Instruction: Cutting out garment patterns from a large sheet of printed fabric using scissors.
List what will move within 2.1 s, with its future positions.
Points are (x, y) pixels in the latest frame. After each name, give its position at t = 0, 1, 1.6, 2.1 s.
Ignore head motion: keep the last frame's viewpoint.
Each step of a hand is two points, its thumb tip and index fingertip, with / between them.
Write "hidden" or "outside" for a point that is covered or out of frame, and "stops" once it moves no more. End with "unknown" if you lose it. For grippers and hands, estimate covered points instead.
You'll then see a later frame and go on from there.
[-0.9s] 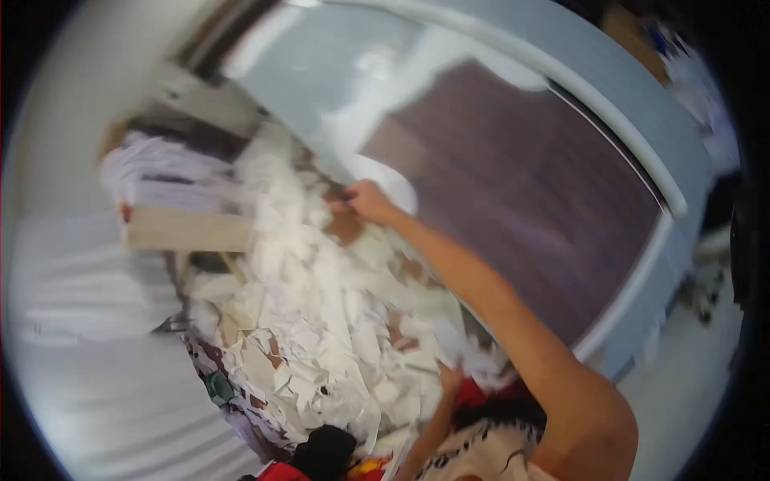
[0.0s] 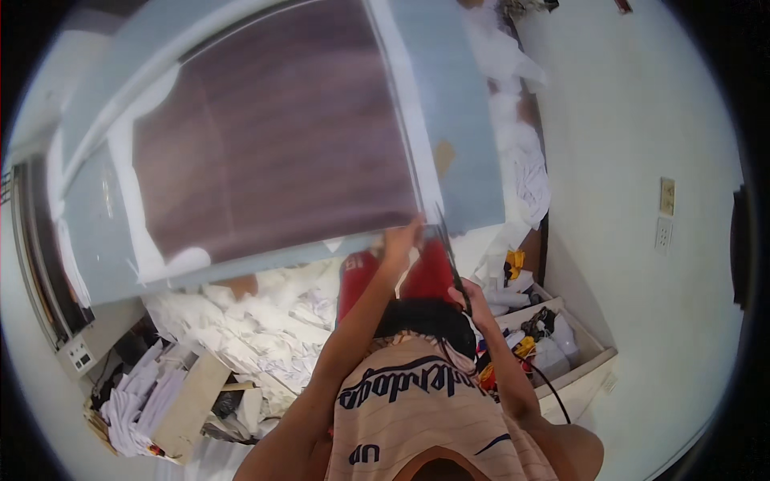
large black scissors: (452, 262) (435, 235) (427, 180) (415, 124)
left hand: (423, 215)/(418, 216) (420, 225)/(419, 232) stops
right hand: (448, 287)/(457, 296) (428, 258)/(435, 267) (413, 182)/(426, 197) (402, 123)/(417, 143)

